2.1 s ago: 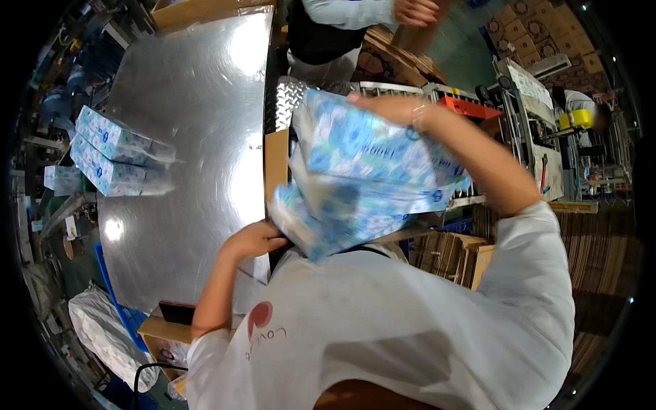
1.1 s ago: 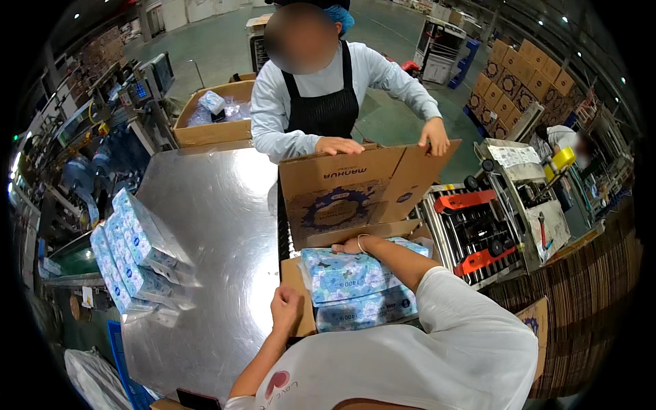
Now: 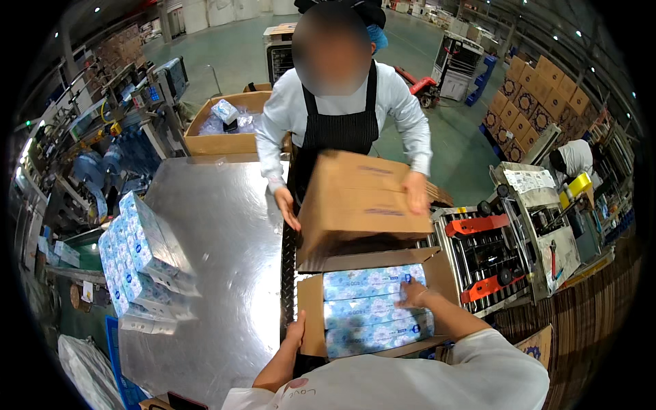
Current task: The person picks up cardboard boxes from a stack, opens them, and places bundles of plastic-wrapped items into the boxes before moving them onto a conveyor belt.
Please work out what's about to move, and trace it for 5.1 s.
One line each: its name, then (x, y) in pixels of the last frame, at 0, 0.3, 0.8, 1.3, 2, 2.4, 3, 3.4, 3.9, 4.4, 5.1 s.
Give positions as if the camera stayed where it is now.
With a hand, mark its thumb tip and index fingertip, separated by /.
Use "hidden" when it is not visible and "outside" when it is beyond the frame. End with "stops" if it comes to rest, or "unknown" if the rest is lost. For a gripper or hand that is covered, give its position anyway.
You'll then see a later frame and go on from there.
bundle of blue floral tissue packs: (375, 311) (389, 302) (388, 284) hidden hidden hidden hidden hidden hidden hidden hidden
brown MANHUA cardboard box: (375, 307) (389, 300) (377, 300) (422, 282) (504, 243) (523, 251) (523, 251) (523, 251) hidden hidden hidden
brown MANHUA cardboard box: (535, 351) (535, 351) (535, 351) (535, 351) (535, 351) (535, 351) (528, 367) (546, 367) (528, 319) (441, 316) (435, 313)
left hand: (301, 312)/(304, 321) (352, 325)/(352, 316) (354, 310)/(345, 278) (345, 300)/(334, 294) (436, 239)/(419, 245) (410, 283)/(400, 290) (383, 324)/(376, 321) (380, 355)/(378, 346) (450, 292)/(448, 278) (281, 260)/(271, 248) (278, 271)/(265, 242)
right hand: (395, 309)/(404, 280) (417, 286)/(433, 267) (412, 259)/(421, 249) (412, 264)/(421, 259) (463, 244)/(468, 233) (482, 355)/(495, 348) (485, 364)/(491, 359) (510, 371)/(519, 360) (585, 309)/(600, 297) (511, 281)/(504, 279) (491, 294)/(490, 287)

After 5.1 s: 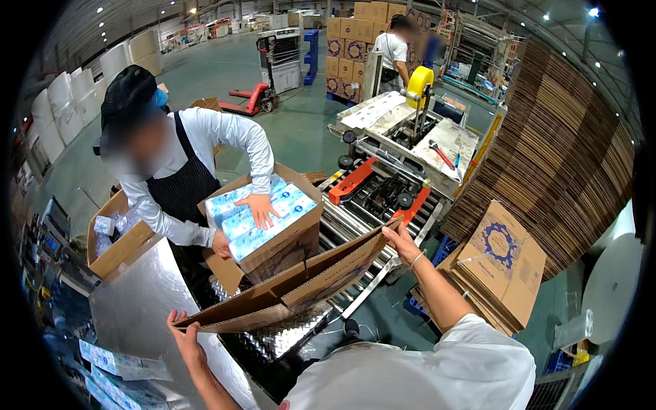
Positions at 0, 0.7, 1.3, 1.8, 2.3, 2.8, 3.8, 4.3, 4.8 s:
brown MANHUA cardboard box: (292, 287) (287, 309) (275, 323) (265, 314) (253, 324) (235, 332) (252, 336) (263, 319) (287, 305)
left hand: (193, 325)/(173, 309) (282, 301)/(268, 301) (294, 366)/(297, 364) (295, 372)/(294, 349) (251, 307)/(209, 309) (204, 326)/(188, 327) (244, 321)/(219, 312) (241, 323)/(220, 319) (272, 334)/(263, 330)
right hand: (386, 227)/(388, 220) (332, 347)/(347, 342) (259, 290)/(251, 257) (302, 292)/(307, 292) (300, 313)/(278, 297) (294, 311)/(276, 295) (271, 317)/(257, 306) (301, 260)/(288, 235) (307, 261)/(301, 251)

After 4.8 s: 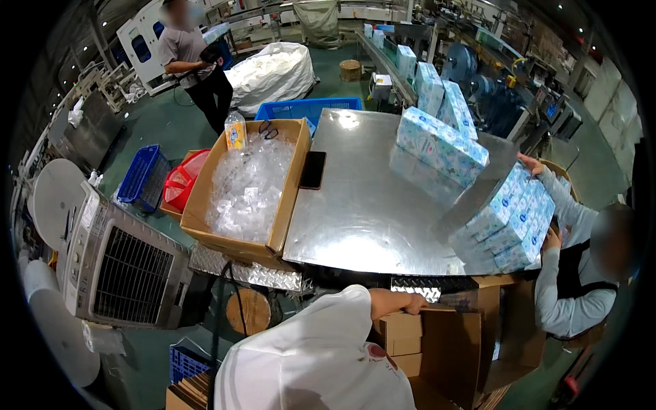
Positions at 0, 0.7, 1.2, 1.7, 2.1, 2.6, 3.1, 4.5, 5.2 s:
brown MANHUA cardboard box: (433, 357) (429, 331) (431, 340) (429, 339) (427, 336) (426, 334) (426, 334) (429, 342) (433, 347)
small clear plastic piece: hidden hidden hidden hidden hidden hidden (268, 207) (450, 319) (421, 313)
left hand: (416, 315)/(423, 310) (278, 189)/(275, 188) (278, 236)/(277, 236) (280, 218)/(278, 218) (276, 211)/(273, 215) (272, 213)/(274, 207) (278, 210)/(277, 204) (463, 303)/(460, 310) (399, 304)/(410, 298)
right hand: (440, 393)/(449, 393) (440, 389)/(436, 387) (440, 395)/(434, 396) (440, 394)/(433, 396) (442, 390)/(435, 390) (440, 388)/(436, 388) (440, 389)/(439, 387) (442, 390)/(444, 386) (442, 387)/(449, 380)

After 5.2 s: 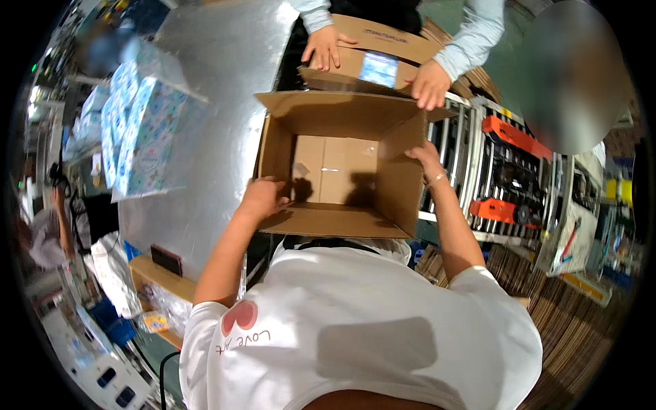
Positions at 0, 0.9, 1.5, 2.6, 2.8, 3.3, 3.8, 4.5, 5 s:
brown MANHUA cardboard box: (343, 166) (316, 165) stops
bundle of three blue floral tissue packs: (149, 133) (139, 133) (168, 147) (177, 182) (189, 183) (195, 178) (195, 178) (196, 184) (187, 182)
left hand: (285, 199)/(281, 182) (135, 153)/(118, 159) (177, 202)/(159, 205) (171, 225)/(171, 223) (176, 222)/(176, 221) (160, 211)/(171, 205) (159, 211)/(169, 203) (164, 214)/(180, 209) (161, 216)/(176, 211)
right hand: (410, 151)/(405, 137) (309, 145)/(302, 114) (185, 165)/(187, 148) (159, 156)/(143, 122) (194, 169)/(180, 136) (173, 144)/(188, 143) (176, 142)/(189, 144) (184, 145)/(196, 149) (164, 146)/(184, 146)

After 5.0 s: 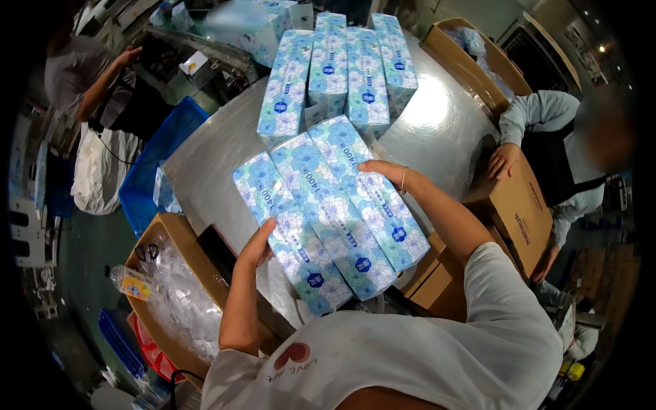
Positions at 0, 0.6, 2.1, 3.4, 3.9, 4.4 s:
bundle of three blue floral tissue packs: (330, 210) (402, 178) (441, 292) hidden hidden hidden
bundle of two blue floral tissue packs: (308, 80) hidden (319, 94) (489, 299) (431, 279) (435, 280)
blue floral tissue pack: hidden hidden (258, 33) (258, 33) (285, 92) (303, 139)
left hand: (272, 217)/(283, 220) (321, 242)/(325, 212) (300, 156)/(262, 127) (441, 328)/(446, 312) (312, 133)/(271, 117) (298, 198)/(261, 163)
right hand: (359, 166)/(354, 174) (492, 228)/(481, 190) (373, 139)/(393, 104) (510, 300)/(505, 278) (444, 289)/(446, 277) (446, 282)/(455, 274)

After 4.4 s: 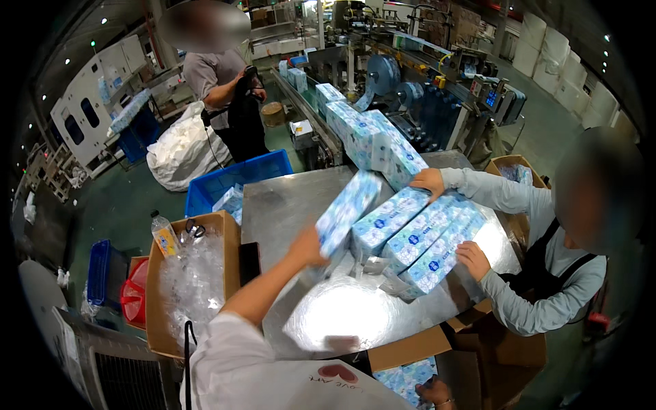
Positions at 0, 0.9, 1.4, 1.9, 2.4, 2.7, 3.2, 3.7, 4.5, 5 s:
brown MANHUA cardboard box: (422, 374) (422, 374) (422, 374) (422, 374) (430, 388) (431, 395) outside outside outside outside
bundle of two blue floral tissue packs: (408, 383) outside (411, 401) (414, 405) outside outside outside hidden hidden hidden
blue floral tissue pack: (346, 215) (481, 376) (455, 395) (451, 393) (453, 401) (453, 401) (465, 406) hidden hidden hidden
left hand: (325, 258)/(312, 220) (421, 387)/(439, 339) (393, 397)/(435, 376) (397, 393)/(435, 368) (408, 349)/(394, 341) (402, 354)/(398, 343) (401, 408)/(426, 399) (417, 386)/(428, 361) (430, 399)/(434, 380) outside
right hand: (417, 389)/(430, 386) (461, 406)/(491, 384) outside outside outside outside outside/(454, 409) outside outside outside

